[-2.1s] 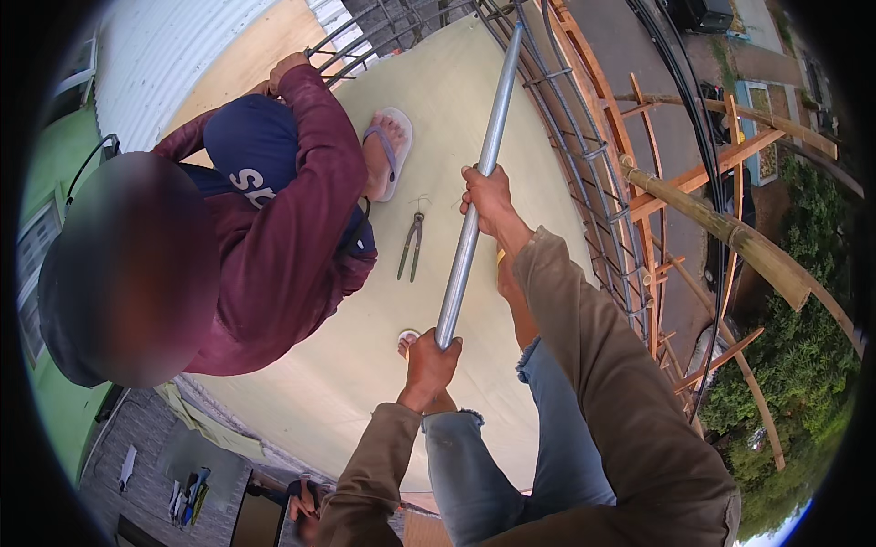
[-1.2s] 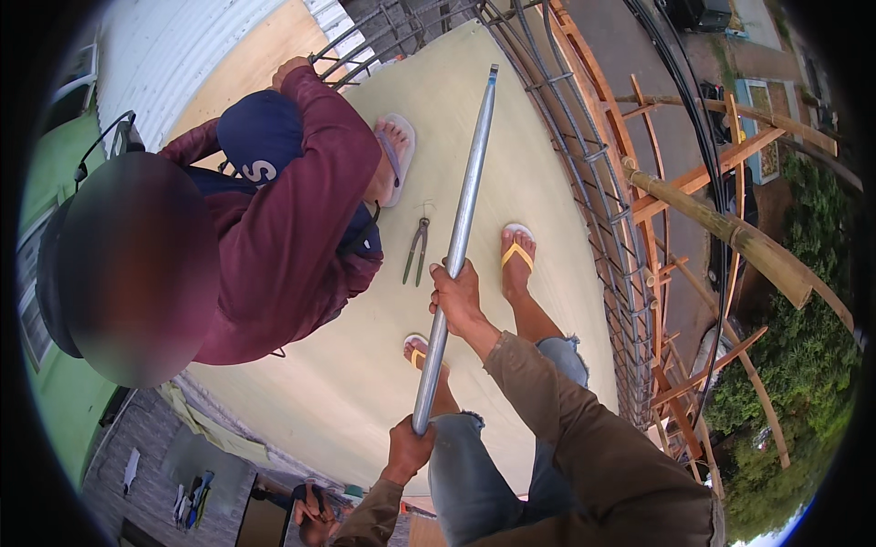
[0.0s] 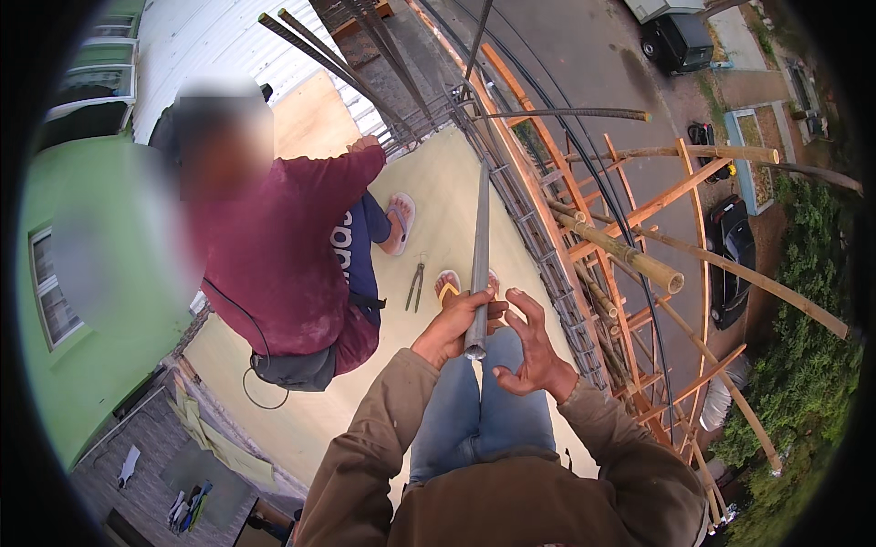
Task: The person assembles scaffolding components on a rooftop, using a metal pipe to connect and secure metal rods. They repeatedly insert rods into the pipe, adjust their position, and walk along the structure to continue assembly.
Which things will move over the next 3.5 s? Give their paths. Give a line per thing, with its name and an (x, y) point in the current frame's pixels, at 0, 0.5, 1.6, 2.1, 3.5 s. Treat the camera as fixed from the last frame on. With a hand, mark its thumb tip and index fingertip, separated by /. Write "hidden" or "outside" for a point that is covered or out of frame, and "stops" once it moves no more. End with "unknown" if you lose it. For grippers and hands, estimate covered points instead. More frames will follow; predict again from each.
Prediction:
long silver metal pipe: (480, 260) (542, 223) (562, 175) (561, 182) (607, 291)
left hand: (491, 288)/(499, 293) (569, 269)/(535, 224) (579, 188)/(567, 181) (585, 200)/(563, 198) (607, 311)/(597, 309)
right hand: (496, 354)/(503, 311) (679, 259)/(680, 277) (612, 192)/(621, 201) (581, 197)/(589, 213) (625, 363)/(633, 374)

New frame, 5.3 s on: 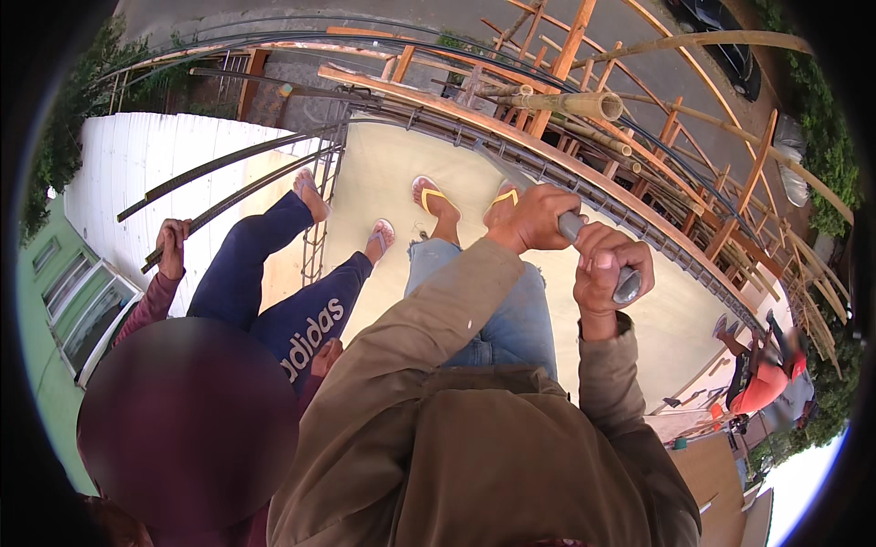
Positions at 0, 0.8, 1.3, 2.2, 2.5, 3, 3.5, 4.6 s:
long silver metal pipe: (547, 208) (632, 247) (639, 248) (624, 245) (591, 241) (474, 203) (431, 177) (510, 386)
left hand: (608, 237)/(590, 235) (666, 283)/(652, 281) (669, 284)/(657, 280) (652, 284)/(641, 277) (625, 276)/(615, 275) (517, 242)/(507, 236) (463, 200)/(446, 196) (444, 311)/(472, 282)
right hand: (651, 294)/(653, 295) (721, 376)/(719, 366) (726, 360)/(719, 354) (701, 357)/(702, 348) (669, 368)/(681, 354) (500, 312)/(528, 313) (410, 223)/(430, 237) (486, 389)/(486, 401)

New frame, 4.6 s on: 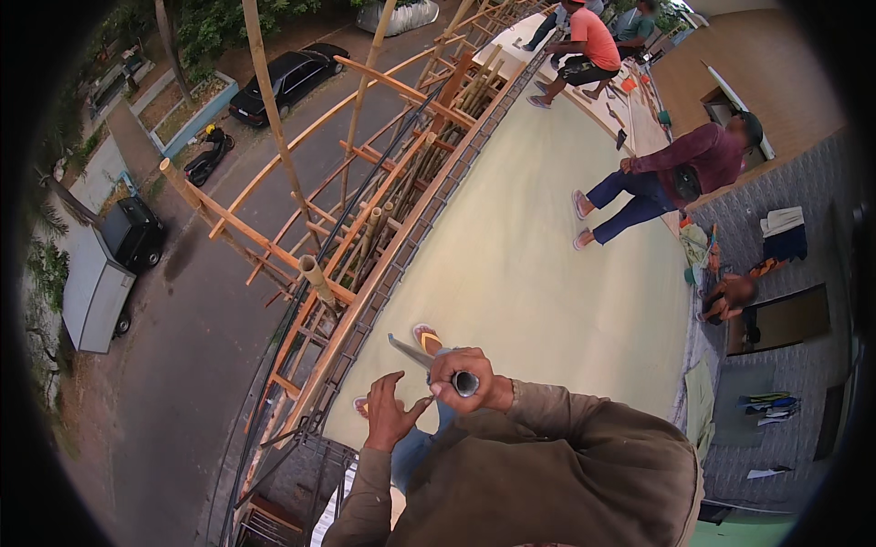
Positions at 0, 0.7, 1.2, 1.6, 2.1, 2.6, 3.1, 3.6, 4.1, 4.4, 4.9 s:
long silver metal pipe: (435, 366) (553, 280) (545, 281) (512, 295) (474, 302) (487, 309) (468, 363) (430, 468) (433, 504) (436, 511) (424, 517)
left hand: (421, 399)/(400, 377) (398, 461)/(396, 466) (413, 447)/(406, 452) (471, 473)/(467, 478) (497, 477)/(493, 483) (488, 481)/(486, 485) (473, 493)/(471, 495) (402, 537)/(401, 537) (321, 530)/(316, 532) (318, 533)/(324, 534) (318, 535)/(323, 529)
right hand: (433, 384)/(447, 385) (539, 276)/(546, 280) (535, 270)/(543, 276) (495, 298)/(506, 297) (462, 309)/(471, 305) (474, 318)/(482, 312) (470, 374)/(479, 367) (444, 466)/(448, 463) (447, 499)/(449, 497) (447, 509)/(448, 509) (444, 515)/(448, 516)

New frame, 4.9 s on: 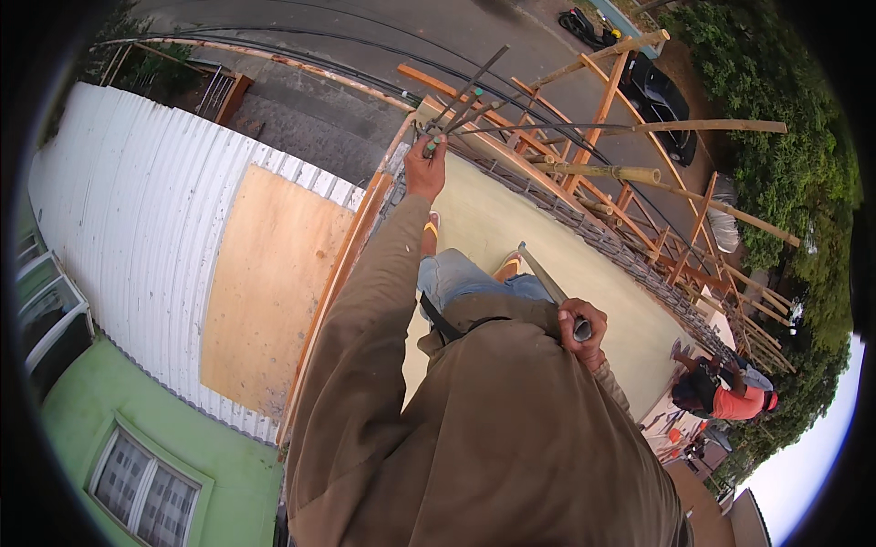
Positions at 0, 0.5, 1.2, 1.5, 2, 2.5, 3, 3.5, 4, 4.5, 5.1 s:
long silver metal pipe: (552, 287) (600, 297) (634, 315) (629, 321) (635, 340) (636, 336) (628, 335) (624, 324) (617, 321) (617, 324) (632, 307)
left hand: (444, 138)/(440, 147) (423, 186)/(399, 176) (470, 351)/(462, 346) (491, 342)/(481, 334) (532, 310)/(523, 304) (538, 316)/(533, 311) (500, 392)/(502, 388) (479, 321)/(476, 318) (405, 289)/(403, 291) (442, 276)/(440, 274) (545, 262)/(532, 263)
right hand: (565, 310)/(568, 316) (606, 308)/(607, 313) (653, 314)/(648, 321) (641, 324)/(636, 330) (641, 328)/(635, 334) (641, 325)/(637, 331) (643, 332)/(638, 338) (640, 320)/(637, 324) (627, 319)/(627, 319) (629, 324)/(627, 324) (660, 334)/(660, 331)

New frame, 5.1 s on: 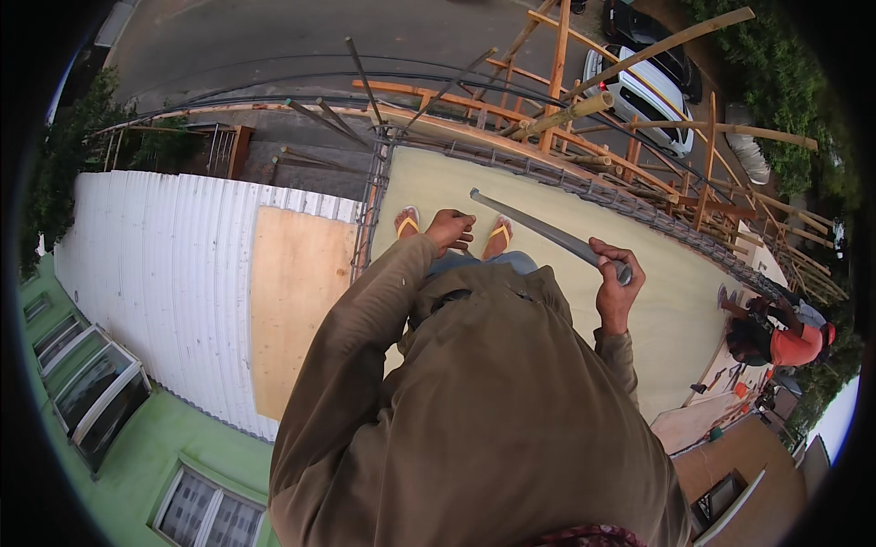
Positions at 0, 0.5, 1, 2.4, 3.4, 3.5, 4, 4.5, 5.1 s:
long silver metal pipe: (554, 235) (477, 233) (488, 202) (510, 177) (495, 181) (487, 178) (439, 160) (347, 137) (399, 124)
left hand: (473, 217)/(469, 222) (468, 198)/(470, 201) (498, 190)/(499, 194) (528, 173)/(528, 179) (496, 166)/(502, 172) (493, 166)/(501, 173) (429, 144)/(434, 152) (343, 140)/(347, 142) (372, 116)/(393, 115)
right hand: (603, 259)/(601, 255) (497, 304)/(488, 259) (539, 261)/(534, 242) (588, 223)/(577, 200) (547, 204)/(538, 208) (543, 203)/(532, 211) (434, 157)/(436, 163) (349, 111)/(351, 110) (367, 128)/(377, 118)

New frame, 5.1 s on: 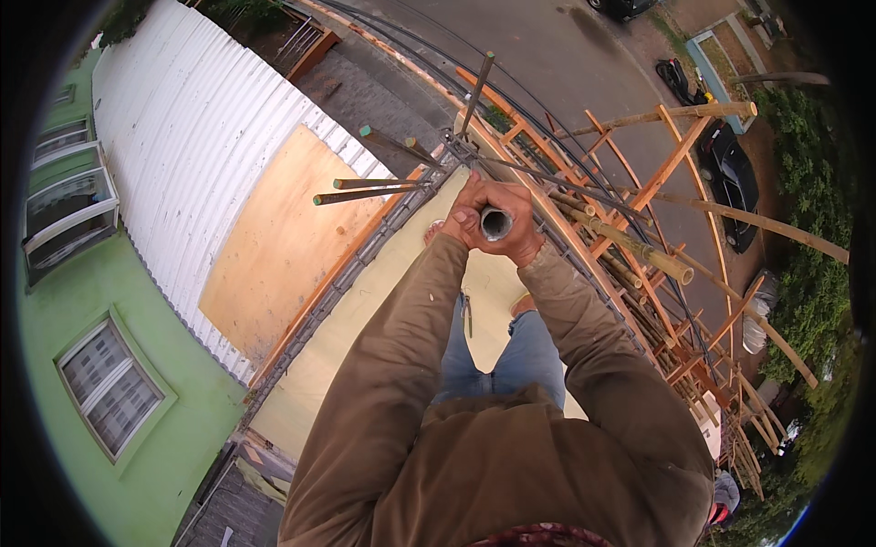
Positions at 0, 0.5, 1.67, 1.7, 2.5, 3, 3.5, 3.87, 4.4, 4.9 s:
long silver metal pipe: (490, 219) (484, 162) (436, 124) (439, 128) (531, 244) (495, 263) (471, 279) (499, 281) (445, 260) (505, 291)
left hand: (465, 176)/(488, 189) (431, 129)/(423, 139) (423, 152)/(421, 168) (423, 150)/(421, 166) (411, 146)/(387, 139) (489, 240)/(483, 246) (483, 275)/(478, 279) (499, 280)/(494, 284) (449, 263)/(441, 264) (512, 306)/(498, 308)
right hand: (454, 213)/(472, 207) (461, 131)/(480, 145) (389, 74)/(403, 78) (396, 86)/(412, 91) (487, 277)/(497, 264) (475, 339)/(480, 323) (502, 351)/(488, 342) (487, 342)/(487, 347) (407, 301)/(407, 306) (495, 373)/(494, 372)

